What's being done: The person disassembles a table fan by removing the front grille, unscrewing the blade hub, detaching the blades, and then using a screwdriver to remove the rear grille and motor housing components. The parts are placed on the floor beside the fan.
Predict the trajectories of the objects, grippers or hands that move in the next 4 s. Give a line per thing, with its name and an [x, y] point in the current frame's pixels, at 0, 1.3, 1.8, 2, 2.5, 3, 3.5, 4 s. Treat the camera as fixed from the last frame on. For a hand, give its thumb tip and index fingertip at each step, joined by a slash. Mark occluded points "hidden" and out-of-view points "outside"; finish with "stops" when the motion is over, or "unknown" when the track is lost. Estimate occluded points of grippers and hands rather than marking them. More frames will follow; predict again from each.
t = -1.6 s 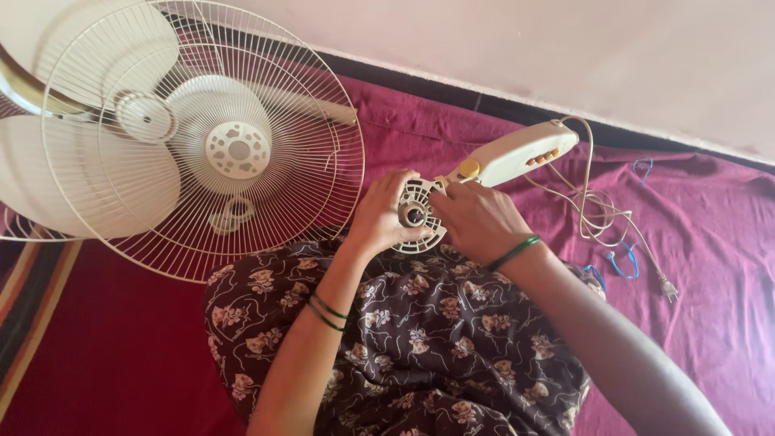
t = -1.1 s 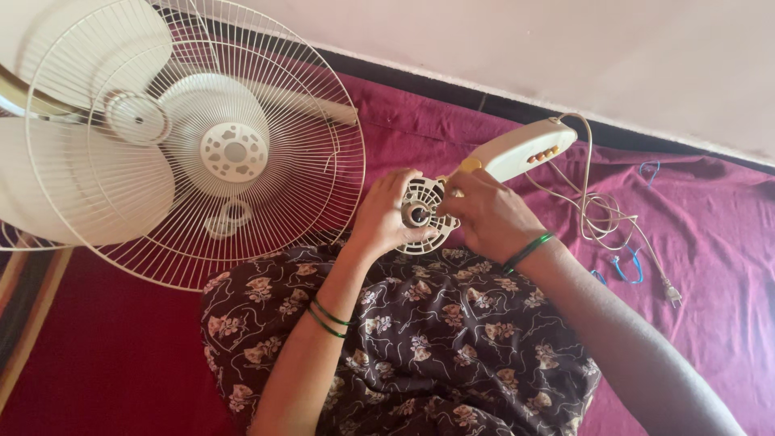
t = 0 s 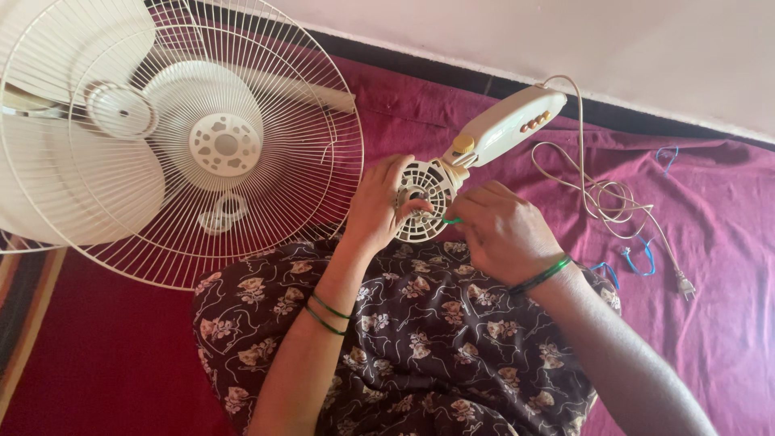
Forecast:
left hand: [434, 206]/[407, 155] [426, 199]/[405, 152] [428, 200]/[407, 153] [431, 207]/[404, 154] [394, 170]/[407, 160] stops
right hand: [467, 226]/[453, 219] [448, 233]/[425, 210] [446, 229]/[427, 206] [447, 230]/[452, 215] [460, 237]/[443, 227] [434, 220]/[415, 202] [431, 222]/[412, 203] [436, 226]/[410, 214]

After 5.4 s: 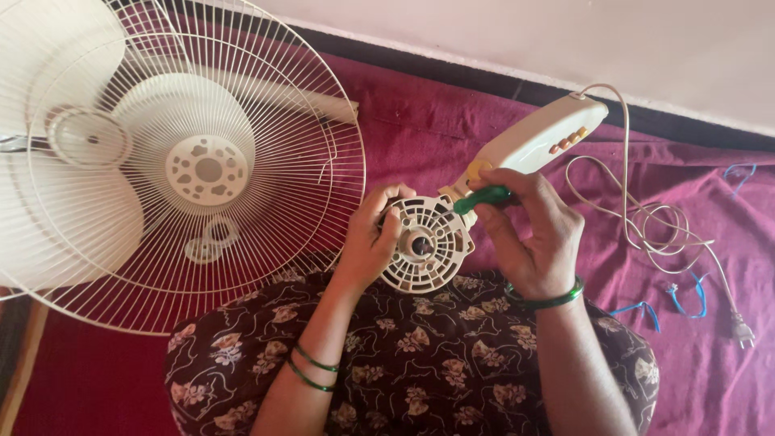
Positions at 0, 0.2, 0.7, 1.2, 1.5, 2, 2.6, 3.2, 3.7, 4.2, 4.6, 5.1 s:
green-handled screwdriver: [475, 200] [465, 196] [448, 213] [445, 204] [433, 207] [446, 205] [455, 209] [450, 213] [425, 222] [402, 227] [407, 228] [415, 249]
left hand: [394, 210]/[408, 196] [399, 209]/[411, 197] [401, 210]/[413, 197] [402, 210]/[414, 198] [402, 211]/[413, 195] [401, 211]/[413, 197] [405, 205]/[414, 199] [386, 204]/[412, 200] [380, 208]/[413, 199] stops
right hand: [482, 203]/[490, 175] [469, 199]/[479, 174] [449, 217]/[443, 200] [453, 212]/[455, 193] [441, 214]/[439, 196] [456, 207]/[458, 192] [463, 212]/[464, 192] [459, 214]/[460, 198] [436, 231]/[442, 214] [409, 235]/[408, 221] [419, 235]/[418, 223] [428, 254]/[423, 239]

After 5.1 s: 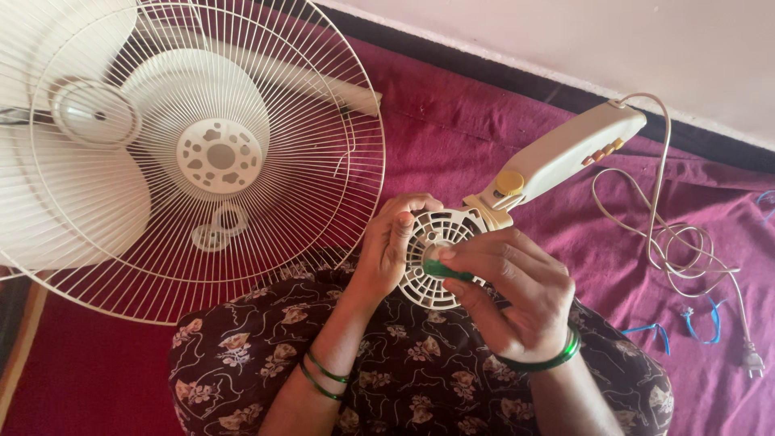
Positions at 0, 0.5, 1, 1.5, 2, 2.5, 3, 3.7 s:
green-handled screwdriver: [441, 269] [433, 269] [444, 286] [424, 285] [438, 291] [456, 298] [513, 276] [484, 273]
left hand: [401, 217]/[436, 210] [402, 212]/[436, 207] [423, 213]/[435, 206] stops
right hand: [453, 275]/[451, 260] [438, 274]/[440, 258] [444, 294]/[450, 271] [432, 296]/[418, 272] [439, 296]/[428, 279] [476, 311]/[475, 294] [545, 288]/[544, 273] [510, 289]/[492, 280]

